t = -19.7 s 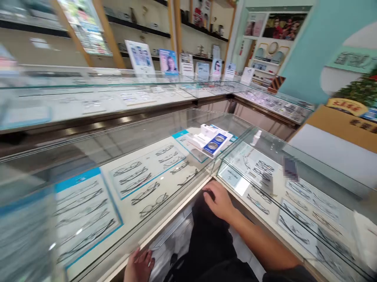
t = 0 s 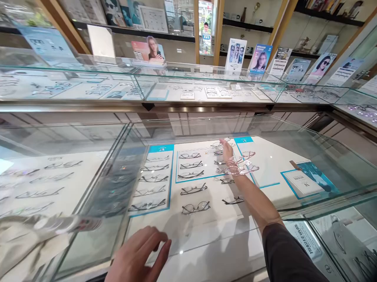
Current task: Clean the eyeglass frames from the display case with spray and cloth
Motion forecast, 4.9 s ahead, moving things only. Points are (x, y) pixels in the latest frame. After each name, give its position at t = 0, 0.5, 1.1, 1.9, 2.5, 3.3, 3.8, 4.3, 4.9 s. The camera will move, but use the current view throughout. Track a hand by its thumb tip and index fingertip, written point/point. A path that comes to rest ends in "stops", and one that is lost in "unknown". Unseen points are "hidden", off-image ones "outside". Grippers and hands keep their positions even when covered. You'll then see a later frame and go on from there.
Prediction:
thin metal eyeglass frames: (220, 152) (185, 206) outside (229, 143) (231, 144) stops
black eyeglass frames: (232, 193) (232, 193) (232, 193) (232, 193) (232, 193) (232, 193) (232, 193) (232, 193) (240, 189)
right hand: (224, 142)/(220, 140) (170, 219)/(170, 202) outside (232, 127)/(227, 133) (233, 128)/(229, 132) (256, 136)/(255, 138) (269, 158)/(271, 155) stops

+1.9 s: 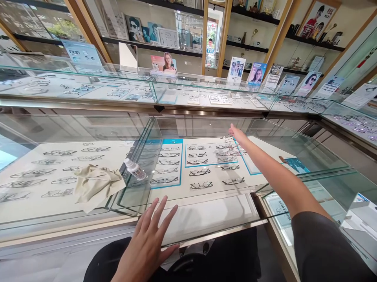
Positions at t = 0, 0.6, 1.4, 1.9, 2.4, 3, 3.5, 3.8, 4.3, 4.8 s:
black eyeglass frames: (232, 175) (232, 175) (232, 175) (232, 175) (232, 175) (236, 173) (236, 184) (239, 214) (233, 174) (212, 152)
left hand: (184, 241)/(178, 206) (183, 234)/(178, 204) (175, 251)/(185, 227) (232, 196)/(231, 192) (236, 180)/(232, 177) (234, 179)/(232, 175) (231, 187)/(229, 189) (230, 214)/(229, 219) (218, 175)/(219, 181) (207, 149)/(207, 154)
right hand: (230, 123)/(226, 129) (232, 124)/(228, 129) (248, 129)/(247, 132) (259, 148)/(260, 147) stops

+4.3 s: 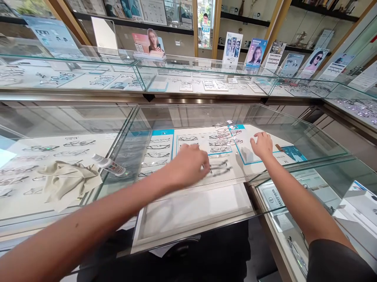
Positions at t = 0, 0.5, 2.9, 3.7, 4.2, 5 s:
black eyeglass frames: (217, 168) (200, 143) (195, 143) stops
thin dark-armed eyeglass frames: hidden hidden (221, 150) (232, 211) (199, 124) (198, 131)
left hand: (204, 169)/(204, 175) (195, 139)/(195, 145) (224, 158)/(223, 153) (224, 219)/(222, 220) (196, 128)/(194, 132) (195, 131)/(193, 134)

